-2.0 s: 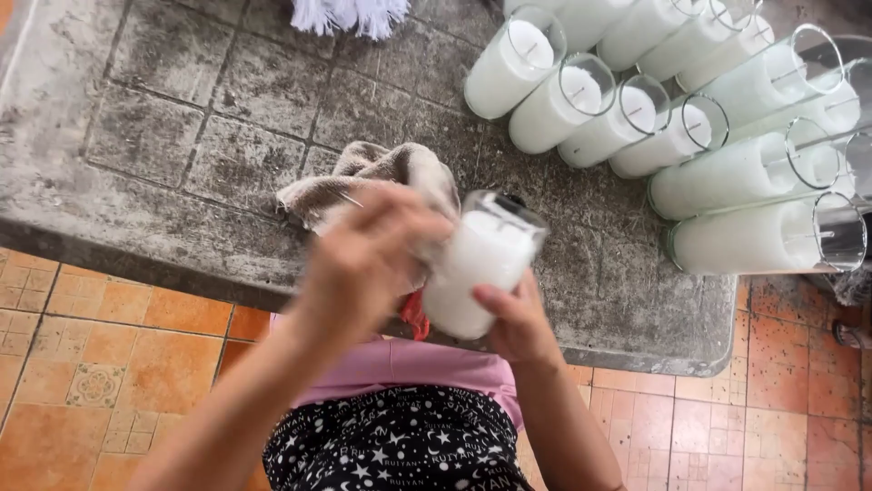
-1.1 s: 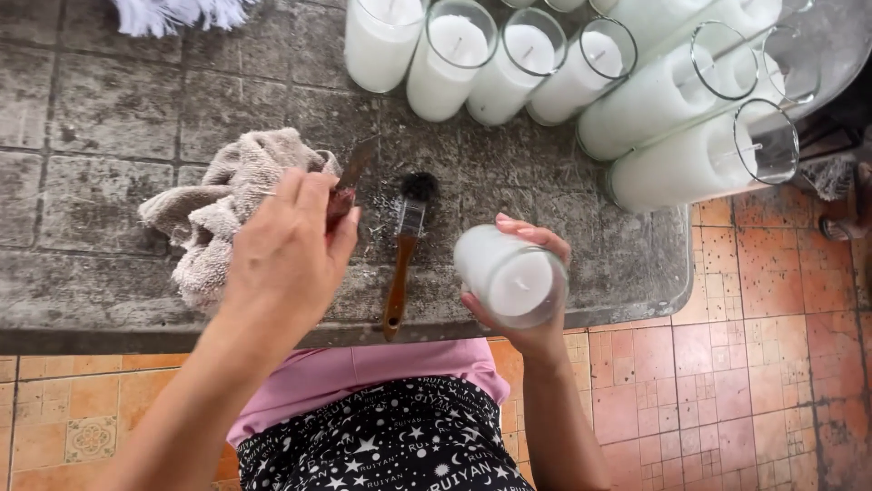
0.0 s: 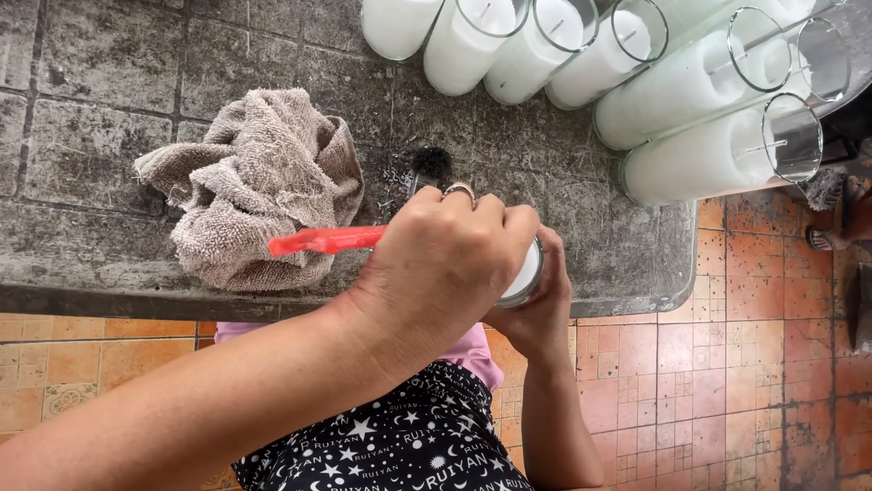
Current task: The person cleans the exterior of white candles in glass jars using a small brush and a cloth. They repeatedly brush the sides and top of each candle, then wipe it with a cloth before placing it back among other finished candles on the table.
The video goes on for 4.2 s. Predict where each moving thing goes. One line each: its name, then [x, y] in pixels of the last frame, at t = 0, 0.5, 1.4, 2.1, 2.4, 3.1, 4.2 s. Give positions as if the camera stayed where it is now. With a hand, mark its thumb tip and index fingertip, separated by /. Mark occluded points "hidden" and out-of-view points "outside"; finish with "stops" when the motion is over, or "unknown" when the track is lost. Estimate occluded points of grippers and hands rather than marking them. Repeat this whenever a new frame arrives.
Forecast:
short white candle in glass jar: [525, 273] [529, 272] [515, 288] [514, 298] [505, 301] [504, 278] [477, 289]
red utility knife: [341, 240] [348, 244] [261, 219] [323, 270] [276, 257] [289, 277] [409, 250]
left hand: [493, 229]/[500, 241] [477, 233]/[489, 252] [440, 202]/[391, 167] [496, 318]/[478, 245] [428, 192]/[434, 193] [451, 248]/[452, 272] [415, 256]/[417, 251]
right hand: [463, 297]/[523, 228] [477, 280]/[520, 231] [554, 307]/[492, 238] [561, 276]/[483, 264] [549, 312]/[473, 254] [448, 307]/[499, 236] [448, 337]/[491, 243]

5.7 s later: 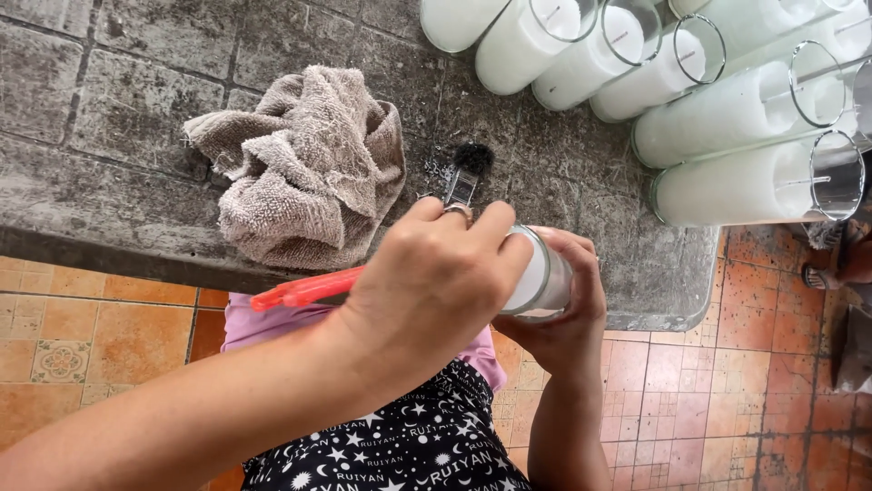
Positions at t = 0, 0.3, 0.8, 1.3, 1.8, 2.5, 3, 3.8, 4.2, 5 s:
short white candle in glass jar: [541, 276] [540, 277] [559, 267] [551, 248] [557, 236] [522, 244] [510, 248] [556, 267] [549, 279] [560, 258]
red utility knife: [319, 286] [326, 290] [285, 261] [492, 196] [355, 220] [447, 158] [383, 141] [389, 160] [486, 173] [350, 201]
left hand: [493, 245]/[494, 270] [487, 248]/[490, 267] [482, 230]/[481, 228] [476, 227]/[491, 196] [549, 244]/[577, 163] [574, 229]/[579, 242] [536, 228]/[544, 229] [609, 191]/[641, 199] [477, 190]/[477, 165] [425, 253]/[465, 258]
right hand: [480, 307]/[545, 238] [475, 303]/[541, 238] [522, 297]/[593, 231] [510, 297]/[593, 203] [499, 258]/[565, 190] [492, 271]/[522, 195] [454, 208]/[470, 170] [501, 305]/[523, 238] [522, 318]/[551, 235] [518, 266]/[584, 223]

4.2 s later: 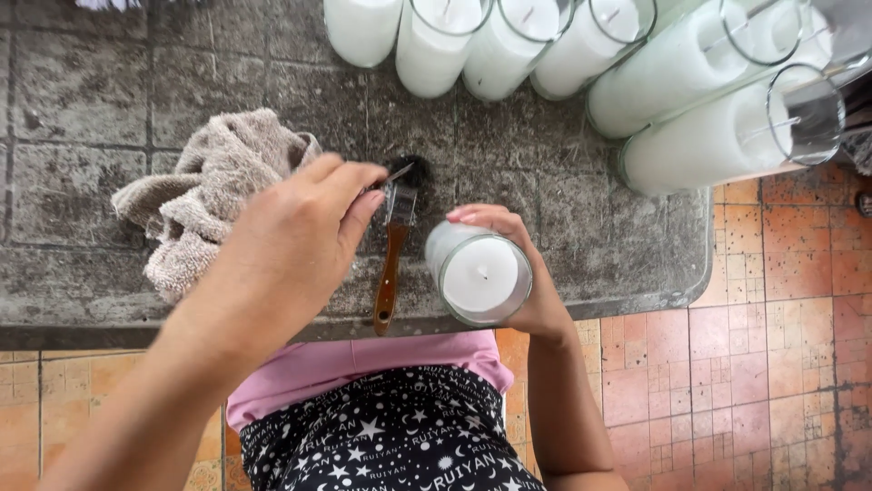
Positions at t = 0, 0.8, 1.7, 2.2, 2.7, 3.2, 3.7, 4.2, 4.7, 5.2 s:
short white candle in glass jar: [478, 270] [501, 245] [541, 194] [510, 200] [548, 194] [549, 197] [530, 202] [496, 207] [488, 214] [494, 204]
red utility knife: [392, 175] [287, 223] stops
small wooden-handled brush: [395, 243] [395, 243] [378, 265] [168, 255] [312, 186] [334, 128] [314, 139] [302, 266] [161, 276] [282, 288]
left hand: [378, 195]/[383, 168] [376, 260]/[417, 258] [401, 312]/[415, 312] [350, 233]/[355, 233] [426, 195]/[433, 190] [386, 91]/[409, 120] [403, 142]/[382, 136] [416, 208]/[428, 193] [389, 233]/[385, 226] [425, 229]/[419, 231]
right hand: [458, 313]/[472, 225] [467, 259]/[513, 205] [508, 220]/[574, 166] [487, 228]/[537, 168] [515, 220]/[582, 167] [512, 223]/[582, 168] [499, 228]/[557, 173] [477, 237]/[523, 179] [460, 232]/[510, 179] [483, 203]/[514, 173]

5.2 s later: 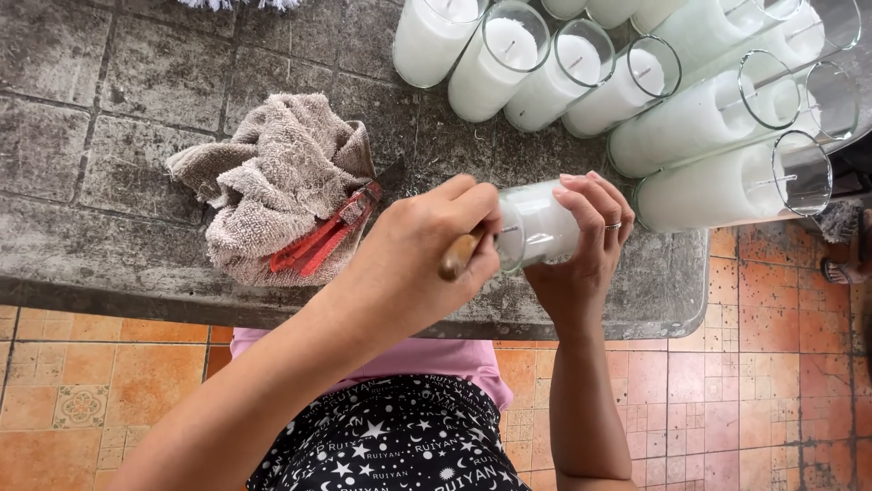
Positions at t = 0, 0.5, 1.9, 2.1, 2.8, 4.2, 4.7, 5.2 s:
short white candle in glass jar: [537, 224] [560, 220] [508, 280] [512, 277] [567, 240] [523, 278] [508, 261] [514, 257]
red utility knife: [334, 229] [334, 229] [334, 229] [334, 229] [334, 229] [239, 268] [267, 300] [302, 290]
small wooden-handled brush: [466, 251] [414, 253] [433, 264] [409, 241] [437, 333] [514, 198] stops
left hand: [484, 238]/[483, 237] [470, 253]/[456, 264] [464, 256]/[466, 227] [453, 229]/[460, 219] [477, 292]/[483, 281] [372, 188]/[376, 159] [447, 244]/[454, 264] [450, 247]/[467, 265]
right hand: [525, 222]/[560, 197] [533, 220]/[590, 213] [516, 285]/[479, 236] [524, 285]/[486, 242] [552, 220]/[597, 220] [470, 288]/[553, 239] [471, 260]/[529, 236] [486, 249]/[522, 230]

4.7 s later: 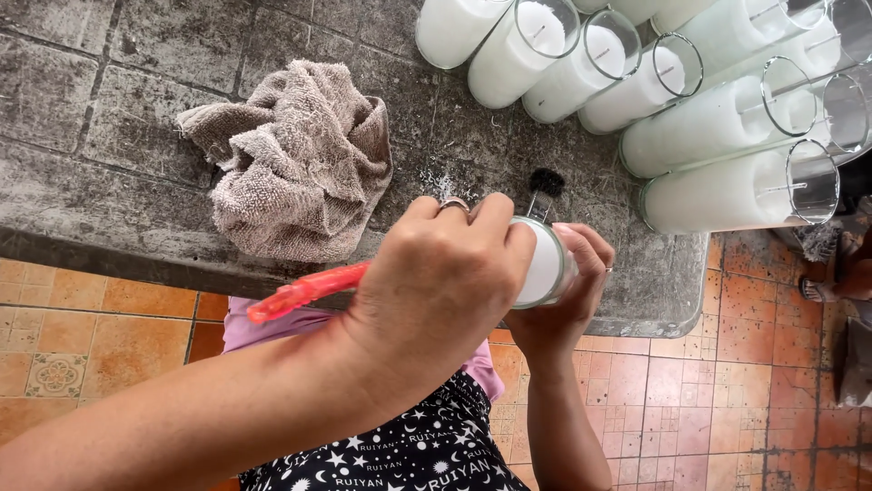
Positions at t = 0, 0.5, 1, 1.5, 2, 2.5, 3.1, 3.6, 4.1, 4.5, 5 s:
short white candle in glass jar: [542, 263] [548, 260] [540, 261] [544, 231] [539, 282] [535, 295] [543, 287] [552, 284] [552, 282] [535, 283] [536, 281]
red utility knife: [320, 286] [346, 278] [330, 274] [291, 198] [330, 233] [359, 265] [347, 277] [369, 275] [369, 274] [369, 247] [498, 208]
left hand: [490, 242]/[497, 263] [487, 245]/[504, 265] [489, 339]/[497, 293] [463, 174]/[423, 184] [462, 189]/[466, 165] [517, 247]/[518, 241] [519, 256]/[515, 278] [523, 248]/[522, 279] [526, 247]/[523, 278] [514, 190]/[512, 222] [467, 223]/[469, 204]
right hand: [502, 259]/[568, 239] [517, 249]/[560, 234] [521, 245]/[564, 242] [572, 256]/[547, 187] [474, 289]/[578, 254] [473, 302]/[566, 258] [483, 291]/[557, 258] [486, 294]/[558, 259] [500, 278]/[556, 258] [481, 303]/[560, 248] [482, 301]/[564, 249]

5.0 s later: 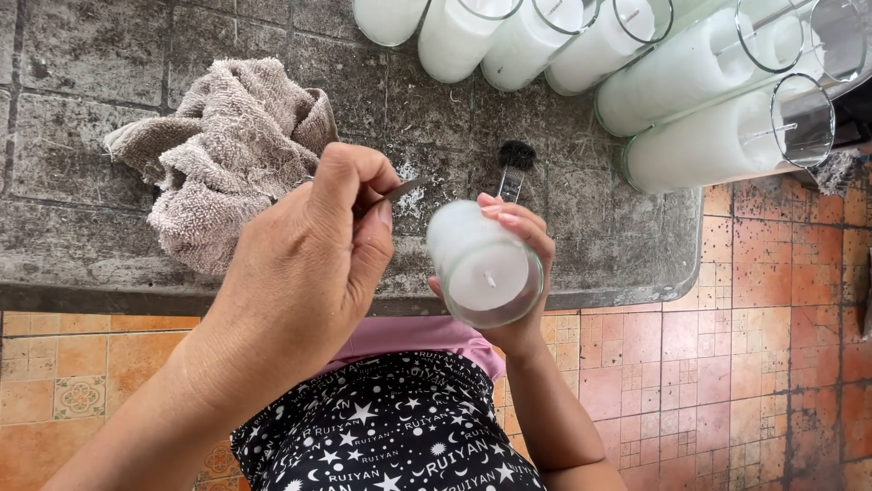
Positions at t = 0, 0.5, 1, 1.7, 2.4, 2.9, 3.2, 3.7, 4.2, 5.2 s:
short white candle in glass jar: [484, 263] [496, 257] [487, 272] [493, 268] [481, 273] [479, 270] [512, 217] [453, 228] [418, 222] [401, 214]
red utility knife: [395, 194] [392, 205] [278, 282] [283, 294] [275, 293] [263, 271] [286, 265] [333, 292] stops
beige cloth: [228, 160] [228, 160] [228, 160] [228, 160] [228, 160] [228, 160] [228, 160] [211, 141] [190, 162] [186, 179]
left hand: [384, 211]/[382, 190] [388, 218]/[384, 206] [473, 325]/[438, 266] [453, 271]/[439, 257] [438, 256]/[433, 250] [432, 214]/[422, 214] [404, 228]/[403, 236] [297, 172]/[297, 178] [368, 180]/[375, 164] [170, 184]/[162, 169]
right hand: [431, 290]/[509, 224] [494, 285]/[505, 190] [533, 252]/[433, 208] [537, 240]/[424, 209] [525, 250]/[429, 200] [524, 246]/[443, 236] [562, 227]/[469, 169] [415, 251]/[474, 172] [373, 279]/[408, 180] [358, 245]/[410, 161]

